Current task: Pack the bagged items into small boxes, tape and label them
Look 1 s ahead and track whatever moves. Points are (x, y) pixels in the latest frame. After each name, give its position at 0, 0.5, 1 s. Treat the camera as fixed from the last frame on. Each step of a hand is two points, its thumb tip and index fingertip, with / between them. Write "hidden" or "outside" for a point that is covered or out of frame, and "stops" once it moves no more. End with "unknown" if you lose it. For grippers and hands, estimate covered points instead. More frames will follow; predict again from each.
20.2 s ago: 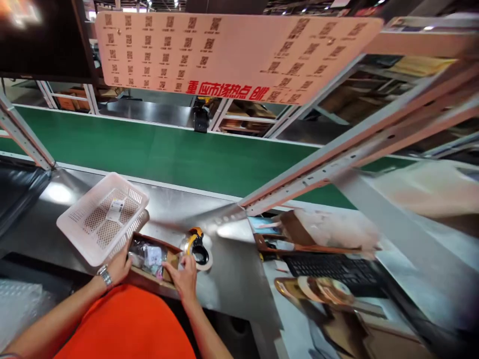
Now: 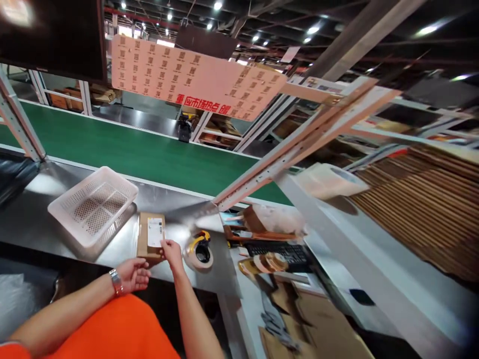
right hand: (160, 240)/(161, 246) (166, 245)/(172, 248) (143, 237)/(152, 224)

